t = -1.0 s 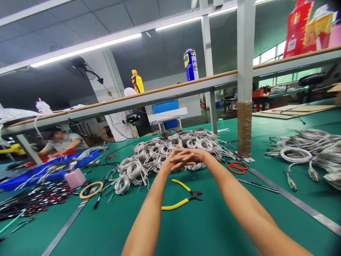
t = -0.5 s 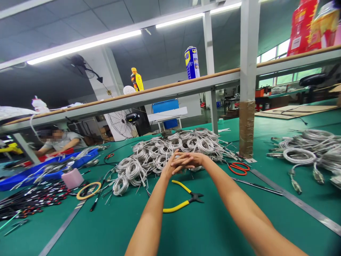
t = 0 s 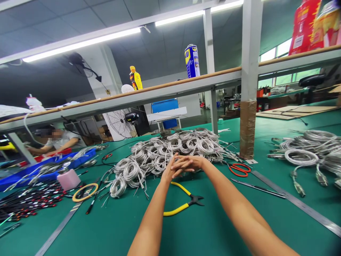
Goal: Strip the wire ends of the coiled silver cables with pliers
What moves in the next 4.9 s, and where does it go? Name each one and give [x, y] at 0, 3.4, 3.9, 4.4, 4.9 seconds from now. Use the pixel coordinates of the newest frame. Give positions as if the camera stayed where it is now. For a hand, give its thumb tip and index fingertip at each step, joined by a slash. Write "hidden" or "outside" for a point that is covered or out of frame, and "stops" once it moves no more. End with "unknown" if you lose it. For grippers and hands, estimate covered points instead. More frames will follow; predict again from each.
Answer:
coiled silver cable: [301, 157] [298, 150] [232, 119] [141, 199] [150, 205]

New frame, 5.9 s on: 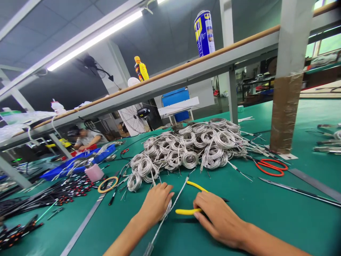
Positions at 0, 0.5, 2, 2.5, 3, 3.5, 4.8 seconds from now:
yellow-handled cutting pliers: [198, 200] [204, 188] [209, 191] [197, 204] [194, 210] [193, 213] [201, 207]
coiled silver cable: [165, 206] [156, 219] [148, 216] [145, 216] stops
left hand: [170, 194]/[174, 190] [157, 238]/[167, 220] [204, 190]/[214, 192] [190, 186]/[200, 213] [194, 194]/[196, 220] [195, 195]/[195, 221] [159, 174]/[185, 177]
right hand: [197, 212]/[196, 213] [202, 189]/[197, 192] [210, 155]/[207, 162] [211, 155]/[213, 171] [209, 166]/[218, 187] [209, 173]/[218, 193] [216, 156]/[219, 172]

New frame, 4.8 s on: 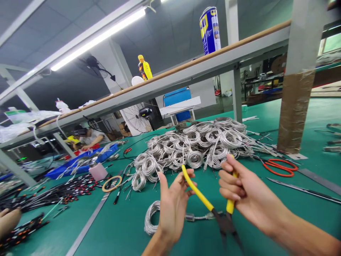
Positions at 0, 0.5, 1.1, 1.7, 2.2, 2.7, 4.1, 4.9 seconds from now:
yellow-handled cutting pliers: [218, 208] [227, 194] [220, 209] [218, 221] [217, 215] [219, 200] [227, 192] [220, 193]
coiled silver cable: [155, 218] [155, 218] [155, 218] [155, 218] [155, 218] [155, 218] [189, 235] [188, 231]
left hand: [166, 174]/[193, 176] [155, 172]/[184, 170] [176, 174]/[191, 186] [196, 183]/[203, 193] [187, 182]/[195, 190] [183, 177]/[187, 176] [204, 193]/[204, 191] [204, 199]/[210, 201]
right hand: [226, 155]/[229, 172] [236, 144]/[247, 161] [225, 158]/[234, 175] [212, 172]/[221, 188] [217, 163]/[226, 181] [225, 153]/[233, 172] [209, 188]/[206, 189] [205, 197]/[201, 187]

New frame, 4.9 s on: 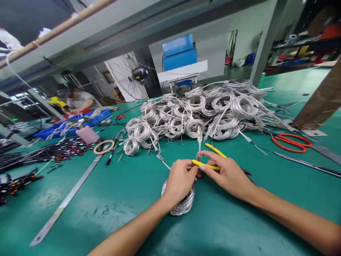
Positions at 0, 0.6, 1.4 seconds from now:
left hand: [199, 168]/[205, 170] [201, 165]/[201, 177] [198, 165]/[200, 175]
right hand: [201, 166]/[197, 156] [203, 157]/[199, 157] [201, 165]/[198, 152]

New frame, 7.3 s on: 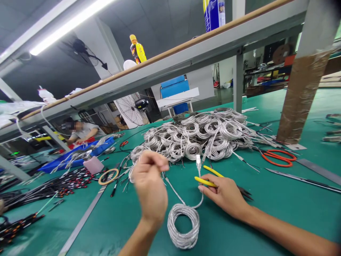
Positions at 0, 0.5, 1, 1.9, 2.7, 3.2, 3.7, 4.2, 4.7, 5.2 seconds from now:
left hand: [152, 155]/[154, 150] [204, 200]/[206, 197] [200, 187]/[203, 195] [204, 188]/[206, 199] [203, 184]/[204, 195] [203, 184]/[202, 195] [205, 185]/[207, 200] [204, 183]/[202, 182] stops
right hand: [200, 187]/[199, 184] [200, 186]/[199, 181] [203, 188]/[197, 175] [202, 183]/[198, 176] [203, 185]/[200, 177] [202, 187]/[198, 172] [204, 177]/[200, 182] [203, 179]/[199, 169] [203, 175]/[199, 177] [201, 182]/[198, 175]

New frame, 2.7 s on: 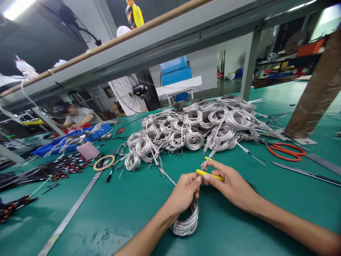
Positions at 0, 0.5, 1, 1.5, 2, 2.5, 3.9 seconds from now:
left hand: [204, 174]/[204, 186] [204, 175]/[202, 185] [207, 176]/[208, 192] [206, 174]/[203, 173] [205, 175]/[204, 174] [206, 175]/[204, 174] [201, 174]/[205, 185]
right hand: [204, 175]/[200, 167] [203, 177]/[199, 162] [206, 167]/[201, 172] [205, 170]/[200, 159] [205, 165]/[199, 167] [203, 173]/[198, 165] [202, 174]/[198, 161]

